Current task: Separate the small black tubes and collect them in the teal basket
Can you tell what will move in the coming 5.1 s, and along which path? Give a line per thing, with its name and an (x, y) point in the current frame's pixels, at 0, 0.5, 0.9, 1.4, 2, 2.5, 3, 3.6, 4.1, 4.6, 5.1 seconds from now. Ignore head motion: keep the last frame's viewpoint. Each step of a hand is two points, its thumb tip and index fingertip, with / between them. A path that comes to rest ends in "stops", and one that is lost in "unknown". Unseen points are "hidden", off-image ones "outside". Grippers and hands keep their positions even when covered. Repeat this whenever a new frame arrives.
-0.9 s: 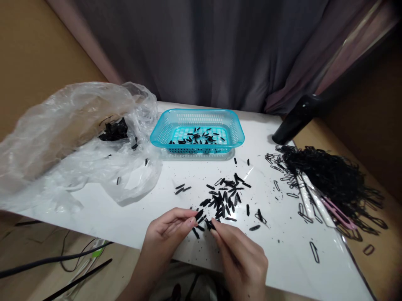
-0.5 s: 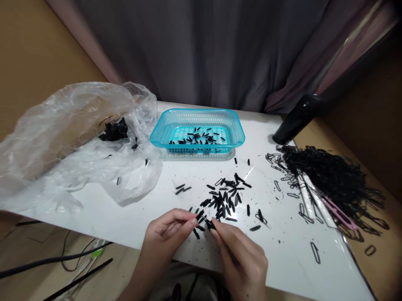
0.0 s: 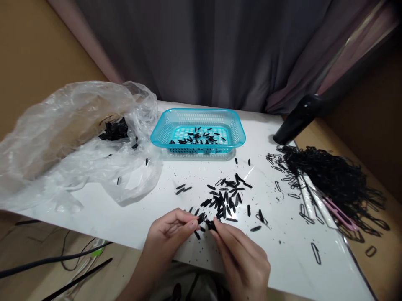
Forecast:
small black tube: (201, 218) (201, 218) (200, 216) (197, 213) (198, 212) (199, 213) (200, 213) (202, 225) (201, 230) stops
small black snips: (212, 226) (212, 225) (212, 225) (212, 225) (211, 224) (211, 224) (211, 224) (209, 229) (209, 234) (212, 231) (211, 231)
left hand: (195, 224)/(195, 226) (195, 222)/(193, 227) (195, 222)/(197, 222) (196, 218)/(197, 222) (195, 218)/(197, 222) (195, 218)/(198, 222) (196, 218)/(199, 222) (195, 220)/(195, 231) (197, 229)/(194, 241) (194, 224)/(188, 237) (196, 223)/(189, 236)
right hand: (219, 239)/(213, 226) (217, 237)/(213, 224) (218, 236)/(211, 224) (218, 234)/(212, 223) (218, 235)/(210, 224) (217, 234)/(210, 223) (217, 233)/(210, 221) (219, 242)/(209, 228) (220, 252)/(207, 237) (219, 244)/(212, 233) (217, 243)/(209, 231)

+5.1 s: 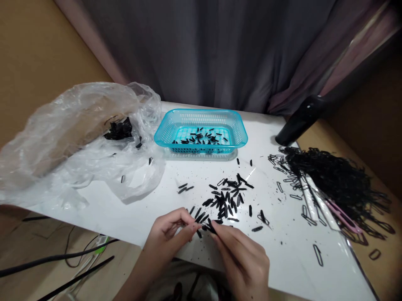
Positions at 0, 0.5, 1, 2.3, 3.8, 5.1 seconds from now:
small black tube: (205, 227) (203, 227) (202, 222) (204, 226) (211, 228) (192, 192)
small black snips: (213, 230) (211, 231) (216, 228) (213, 229) (238, 240) (241, 245)
left hand: (198, 221)/(191, 234) (198, 225)/(193, 237) (201, 228)/(199, 243) (197, 224)/(197, 234) (209, 234)/(206, 252) (186, 195)/(192, 194)
right hand: (219, 241)/(211, 229) (219, 244)/(210, 233) (223, 240)/(216, 229) (220, 241)/(212, 229) (228, 235)/(224, 223) (224, 240)/(222, 217)

